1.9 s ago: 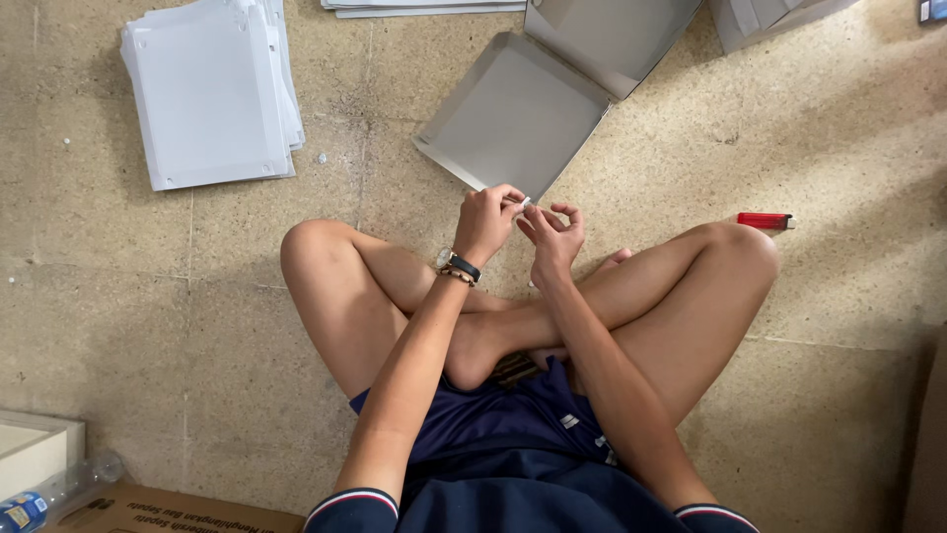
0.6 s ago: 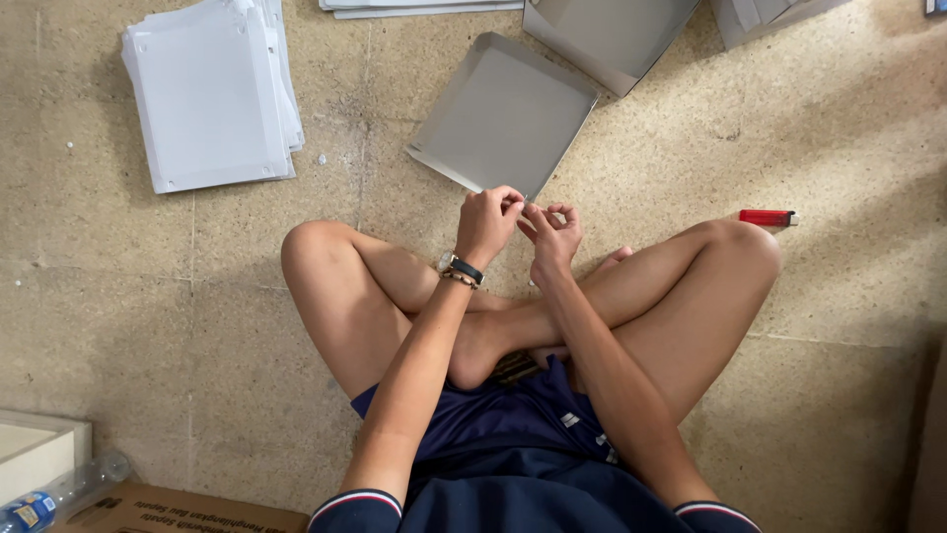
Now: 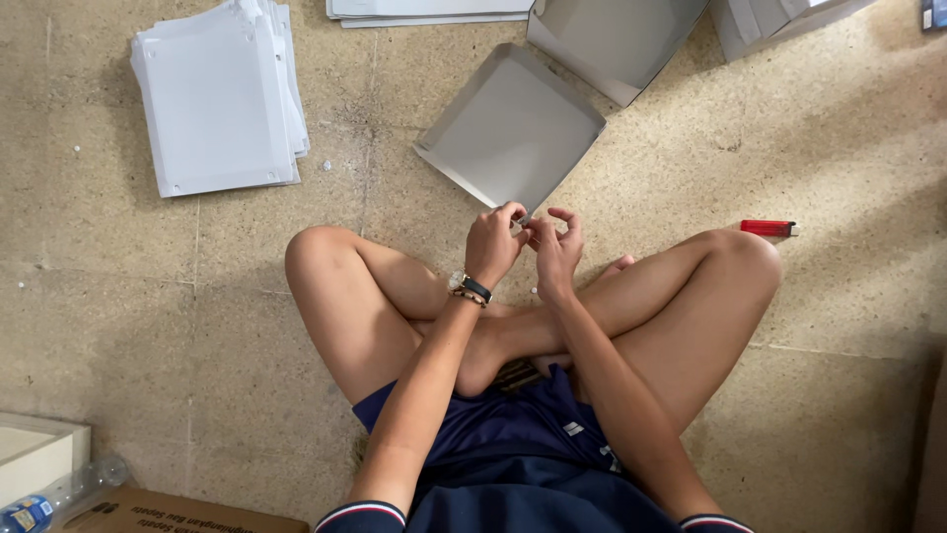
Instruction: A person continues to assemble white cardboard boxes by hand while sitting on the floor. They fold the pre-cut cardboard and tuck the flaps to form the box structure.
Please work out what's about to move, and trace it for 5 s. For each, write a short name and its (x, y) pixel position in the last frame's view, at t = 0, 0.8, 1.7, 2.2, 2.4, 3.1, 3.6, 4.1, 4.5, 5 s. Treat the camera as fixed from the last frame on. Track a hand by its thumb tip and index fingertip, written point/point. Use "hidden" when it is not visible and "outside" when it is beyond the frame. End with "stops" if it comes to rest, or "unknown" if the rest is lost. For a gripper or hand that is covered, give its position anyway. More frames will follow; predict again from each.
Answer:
shallow white cardboard box lid: (511, 130) (544, 175) (557, 179) stops
left hand: (529, 232)/(523, 220) (495, 253)/(489, 245) (499, 258)/(497, 249) (502, 254)/(500, 247) stops
right hand: (542, 218)/(550, 211) (501, 254)/(504, 239) (507, 253)/(509, 244) (511, 254)/(512, 246) stops

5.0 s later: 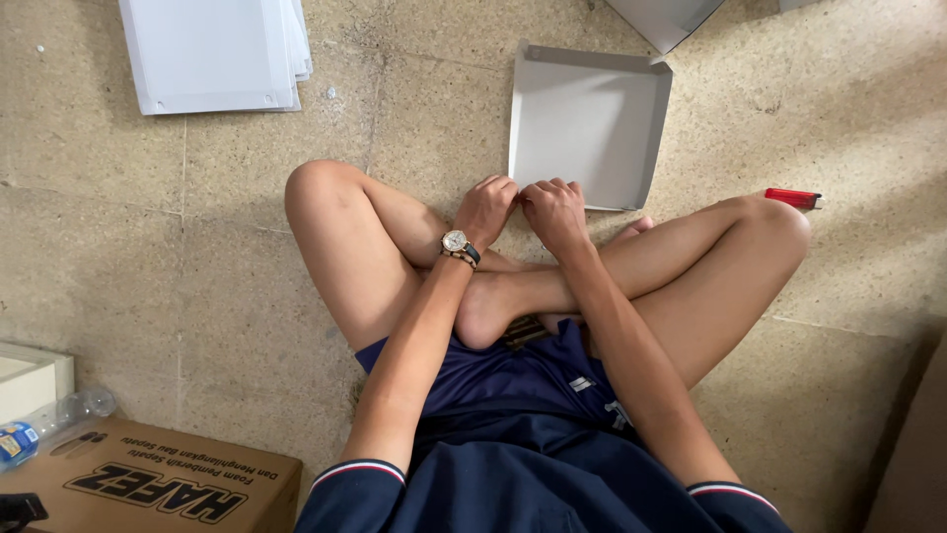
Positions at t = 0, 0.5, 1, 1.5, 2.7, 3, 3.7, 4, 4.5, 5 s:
shallow white cardboard box lid: (589, 127) (589, 129) (564, 123) (498, 108) (502, 84) (499, 77) (499, 76) (498, 75) stops
left hand: (517, 198)/(511, 201) (513, 195)/(511, 198) (476, 157)/(475, 159) (538, 189)/(541, 162) (519, 178)/(519, 176) (520, 173)/(518, 173) (521, 170)/(520, 170) (524, 166)/(522, 167) (525, 164)/(524, 157) (524, 171)/(527, 158)
right hand: (527, 205)/(526, 202) (525, 202)/(524, 198) (548, 176)/(555, 162) (595, 171)/(602, 141) (530, 187)/(542, 171) (530, 179)/(548, 164) (530, 174)/(550, 158) (530, 173)/(550, 158) (529, 171)/(547, 155) (530, 167)/(544, 146)

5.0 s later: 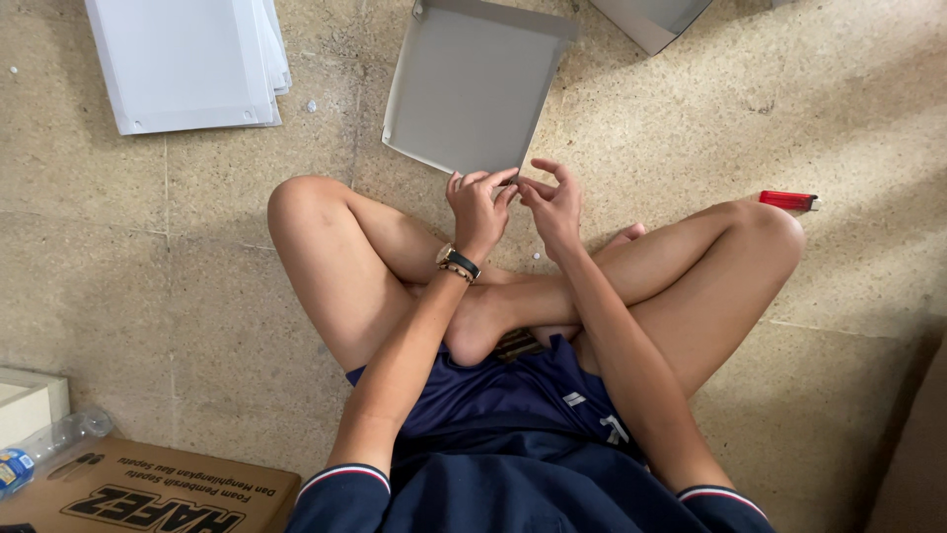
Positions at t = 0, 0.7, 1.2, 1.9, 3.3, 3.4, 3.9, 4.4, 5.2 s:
shallow white cardboard box lid: (476, 89) (476, 93) (480, 109) (481, 115) (451, 138) stops
left hand: (514, 186)/(517, 174) (456, 199)/(461, 200) (427, 193)/(436, 182) (521, 199)/(533, 198) (536, 175)/(536, 172) stops
right hand: (519, 185)/(532, 162) (574, 184)/(574, 162) (574, 184)/(585, 170) (557, 194)/(560, 181) (534, 182)/(538, 189) (540, 179)/(544, 184) (541, 176)/(541, 176) stops

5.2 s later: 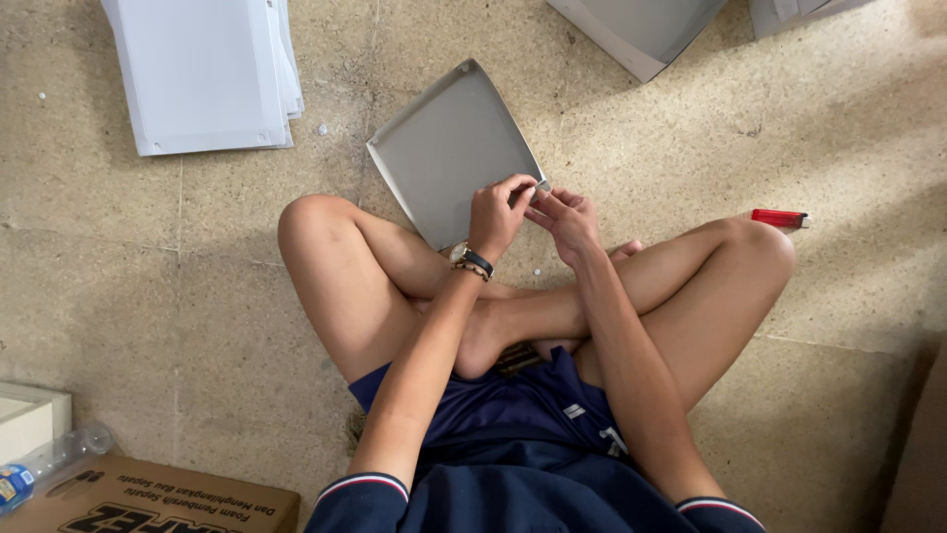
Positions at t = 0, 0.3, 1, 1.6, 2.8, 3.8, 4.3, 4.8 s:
shallow white cardboard box lid: (454, 154) (454, 155) (452, 155) (461, 149) (510, 155) (674, 180) (825, 174) (691, 137)
deep white cardboard box base: (638, 30) (638, 30) (638, 30) (638, 30) (638, 30) (638, 30) (610, 9) (530, 138)
left hand: (533, 189)/(537, 184) (534, 190)/(538, 185) (539, 198)/(542, 186) (524, 213)/(536, 206) (494, 233)/(491, 241) (546, 112)/(535, 84) (565, 103)/(569, 117) (496, 175)/(527, 169)
right hand: (537, 191)/(538, 193) (538, 190)/(538, 192) (548, 189)/(542, 192) (566, 185)/(558, 193) (595, 168)/(592, 164) (726, 242)/(749, 210) (815, 269)/(875, 229) (690, 254)/(736, 224)

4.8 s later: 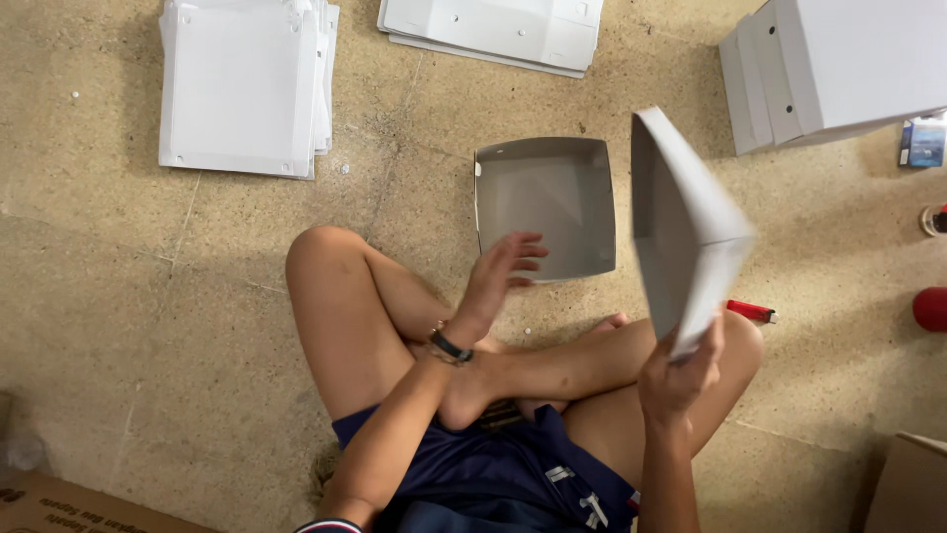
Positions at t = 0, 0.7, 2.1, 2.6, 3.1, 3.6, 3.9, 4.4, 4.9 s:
shallow white cardboard box lid: (684, 230) (586, 225) (542, 200) (546, 200) (551, 195) (551, 193) (531, 235) (528, 252) (534, 257)
deep white cardboard box base: (545, 209) (545, 209) (535, 212) (541, 206) (545, 206) (547, 203) (528, 231) (527, 245) (530, 251)
left hand: (512, 236)/(538, 235) (515, 308)/(504, 241) (486, 237)/(451, 197) (481, 237)/(464, 213) (484, 236)/(470, 202) (480, 231)/(466, 208) (467, 257)/(444, 236) (482, 206)/(473, 179) (498, 210)/(485, 186)
right hand: (678, 331)/(719, 309) (637, 269)/(628, 259) (577, 245)/(597, 247) (583, 248)/(593, 248) (583, 247)/(594, 256) (578, 246)/(589, 256) (581, 261)/(605, 259) (577, 193)/(589, 184) (590, 204)/(595, 196)

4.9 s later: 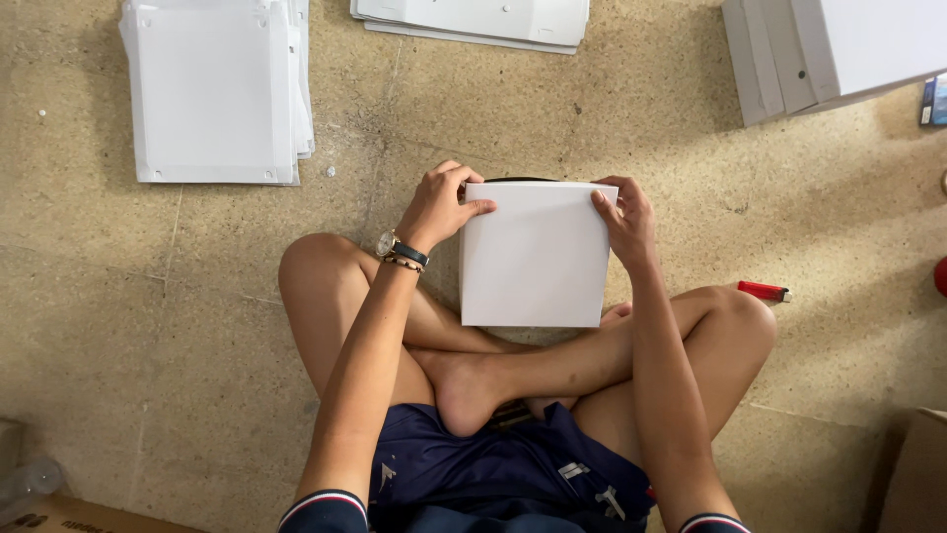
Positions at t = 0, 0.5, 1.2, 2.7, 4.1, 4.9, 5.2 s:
shallow white cardboard box lid: (536, 253) (533, 256) (534, 256) (530, 259) outside outside hidden
deep white cardboard box base: (531, 249) hidden hidden hidden (942, 56) outside outside
left hand: (495, 206)/(479, 181) (491, 215)/(469, 188) (492, 203)/(477, 183) (484, 196)/(477, 184) (554, 202)/(518, 168) (460, 146)/(430, 133) (404, 22)/(356, 11)
right hand: (593, 193)/(598, 183) (591, 197)/(599, 187) (592, 193)/(596, 187) (583, 195)/(589, 191) outside outside/(857, 14) (585, 31)/(611, 27)

